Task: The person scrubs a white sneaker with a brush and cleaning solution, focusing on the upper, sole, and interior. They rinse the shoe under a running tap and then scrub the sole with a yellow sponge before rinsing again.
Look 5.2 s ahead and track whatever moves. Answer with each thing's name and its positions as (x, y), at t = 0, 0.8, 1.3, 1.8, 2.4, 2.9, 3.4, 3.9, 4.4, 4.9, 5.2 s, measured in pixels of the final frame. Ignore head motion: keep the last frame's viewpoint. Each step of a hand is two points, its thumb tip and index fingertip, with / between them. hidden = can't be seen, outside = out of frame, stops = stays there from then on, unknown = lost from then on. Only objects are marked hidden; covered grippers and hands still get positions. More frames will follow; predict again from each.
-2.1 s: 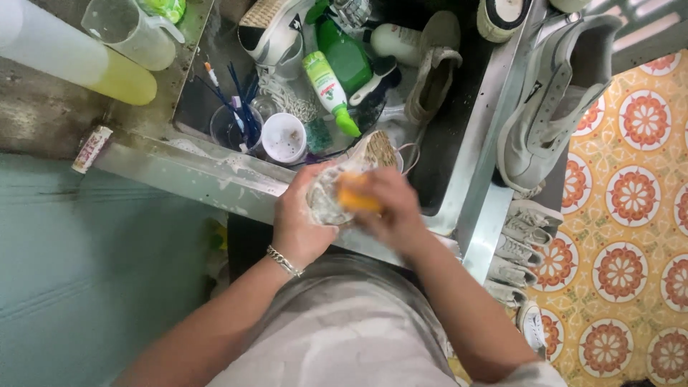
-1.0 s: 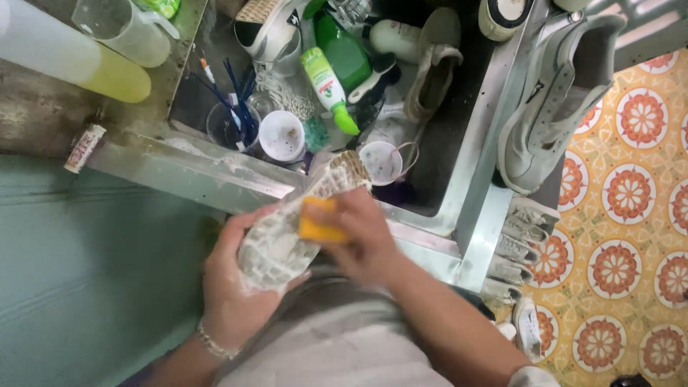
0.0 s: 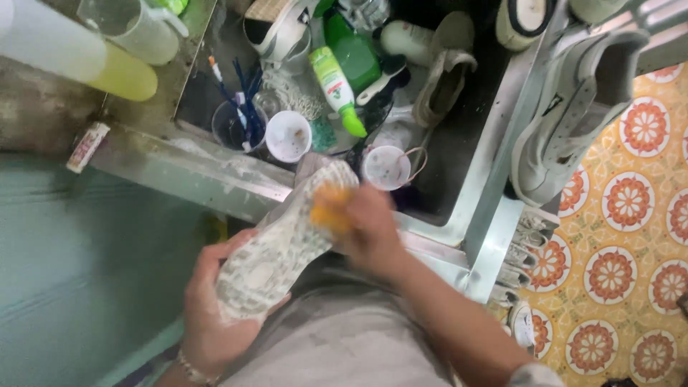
white sneaker with tan treaded sole: (286, 239) (310, 222) (323, 216) (319, 216) (305, 226) (282, 236) (303, 173) (353, 100) (355, 88) (352, 85) (369, 63)
yellow-orange sponge: (332, 209) (320, 220) (355, 182) (341, 211) (368, 194) (327, 196) (358, 159) (381, 133) stops
left hand: (292, 307)/(245, 248) (320, 267)/(282, 217) (339, 264)/(303, 203) (335, 261)/(295, 207) (292, 235)/(271, 211) (298, 294)/(249, 247) (318, 228)/(260, 187) (294, 15)/outside (301, 14)/outside (324, 75)/(324, 111) (339, 49)/(338, 84)
right hand: (337, 215)/(334, 194) (325, 237)/(315, 210) (340, 229)/(337, 208) (340, 239)/(335, 221) (354, 215)/(356, 197) (320, 202)/(322, 179) (369, 108)/(347, 107) (373, 70)/(395, 61) (370, 58)/(397, 41) (362, 59)/(381, 37) (381, 43)/(416, 10)

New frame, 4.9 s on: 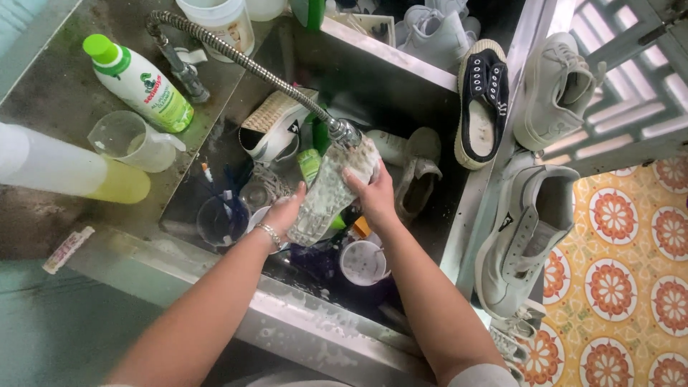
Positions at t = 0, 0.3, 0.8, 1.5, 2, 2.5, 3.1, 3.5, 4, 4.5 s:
white sneaker with tan treaded sole: (333, 191) (348, 175) (385, 162) (365, 165) (366, 162) (378, 149) (378, 154) (375, 154) (371, 160) (369, 162)
left hand: (307, 185)/(307, 211) (322, 166)/(321, 189) (352, 158)/(351, 175) (341, 167)/(337, 167) (345, 163)/(344, 156) (373, 158)/(352, 170) (370, 162)/(354, 164) (380, 153)/(355, 147) stops
right hand: (343, 171)/(361, 152) (359, 161)/(390, 135) (386, 153)/(432, 137) (384, 152)/(417, 135) (378, 147)/(413, 139) (366, 154)/(402, 144) (372, 157)/(402, 146) (371, 154)/(397, 147) (371, 150)/(380, 158) (367, 153)/(380, 160)

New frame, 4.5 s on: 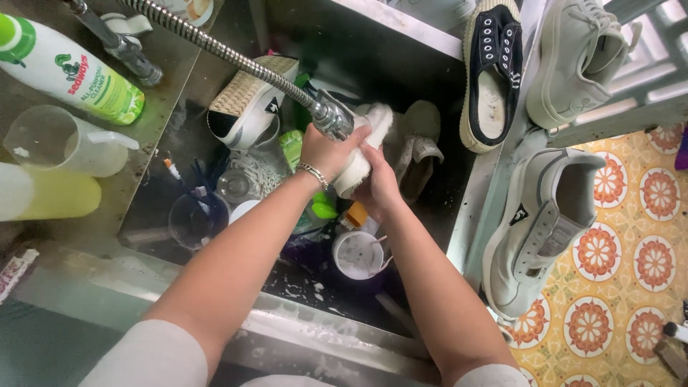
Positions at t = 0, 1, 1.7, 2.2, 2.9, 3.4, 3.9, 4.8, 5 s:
white sneaker with tan treaded sole: (363, 145) (371, 132) (395, 102) (350, 155) (337, 175) (350, 146) (353, 157) (346, 160) (353, 149)
left hand: (370, 135)/(343, 133) (370, 122)/(345, 129) (368, 128)/(357, 127) (350, 159)/(333, 138) (318, 208)/(310, 141) (320, 189)/(332, 130) (314, 201)/(339, 141) (311, 197)/(323, 148) (319, 180)/(309, 136)
right hand: (362, 137)/(376, 141) (356, 125)/(386, 119) (354, 147)/(414, 112) (355, 139)/(364, 123) (345, 169)/(341, 140) (335, 153)/(358, 130) (338, 167)/(347, 146) (332, 173)/(339, 150) (340, 164)/(351, 146)

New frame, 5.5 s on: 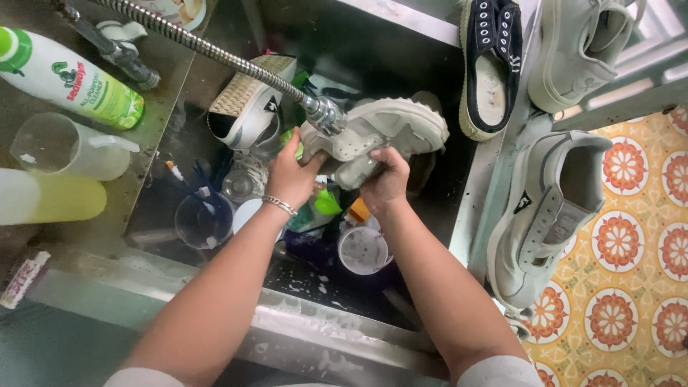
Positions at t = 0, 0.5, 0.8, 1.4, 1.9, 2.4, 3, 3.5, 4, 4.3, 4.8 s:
white sneaker with tan treaded sole: (376, 138) (384, 140) (385, 132) (379, 132) (378, 129) (398, 122) (375, 131) (335, 183) (330, 193) (330, 202) (334, 185)
left hand: (328, 157)/(302, 131) (333, 139)/(317, 123) (317, 135)/(322, 133) (313, 143)/(315, 123) (318, 141)/(312, 149) (339, 140)/(343, 142) (355, 133)/(341, 131) (356, 137)/(346, 128) (362, 130)/(360, 140) (362, 135)/(359, 136) (321, 128)/(311, 103)
right hand: (373, 150)/(371, 138) (376, 147)/(374, 140) (376, 137)/(373, 134) (372, 125)/(361, 128) (372, 117)/(369, 136) (397, 129)/(408, 129) (368, 124)/(395, 130) (352, 132)/(346, 158) (325, 177)/(326, 168) (336, 194)/(334, 173) (338, 177)/(342, 155)

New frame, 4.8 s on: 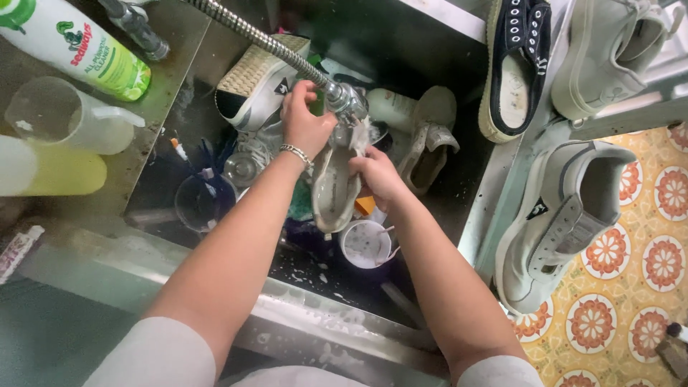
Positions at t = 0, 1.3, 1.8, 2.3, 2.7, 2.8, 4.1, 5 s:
white sneaker with tan treaded sole: (340, 177) (353, 152) (372, 143) (399, 128) (414, 115) (381, 129) (366, 129) (389, 128)
left hand: (330, 118)/(322, 90) (324, 149)/(345, 132) (350, 127)/(347, 131) (374, 112)/(365, 118) (372, 135)/(362, 133) (364, 133)/(355, 137) (323, 149)/(343, 126) (326, 139)/(325, 118)
right hand: (346, 171)/(350, 147) (360, 126)/(368, 124) (389, 117)/(393, 123) (413, 128)/(425, 120) (416, 134)/(415, 126) (402, 117)/(406, 110) (360, 150)/(378, 128) (389, 122)/(386, 129)

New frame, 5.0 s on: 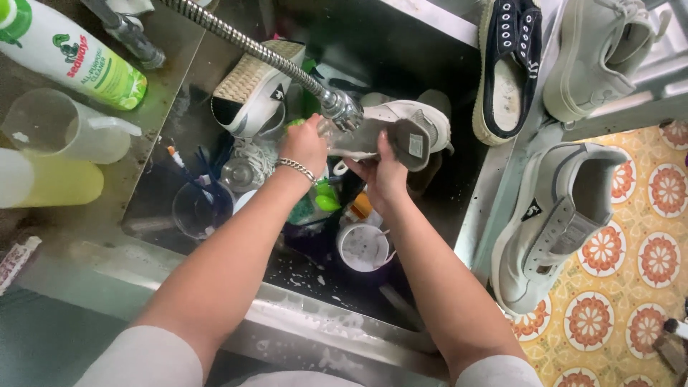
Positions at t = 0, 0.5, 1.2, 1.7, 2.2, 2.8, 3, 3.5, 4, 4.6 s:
white sneaker with tan treaded sole: (385, 131) (379, 131) (384, 130) (389, 135) (365, 192) (400, 218) (460, 240) (574, 293) (496, 195) hidden
left hand: (323, 142)/(321, 121) (323, 123)/(323, 120) (357, 153)/(329, 123) (322, 140)/(329, 123) (344, 151)/(346, 153) (350, 184)/(353, 176) (375, 196)/(378, 181) (452, 243)/(442, 232) (463, 251)/(447, 231) (458, 241)/(443, 224)
right hand: (385, 125)/(383, 132) (378, 126)/(372, 129) (384, 130)/(372, 142) (389, 131)/(383, 141) (375, 201)/(404, 184) (458, 295)/(456, 248) (561, 374)/(541, 316) (573, 313)/(570, 309) (503, 205)/(503, 203) (506, 288)/(558, 261)

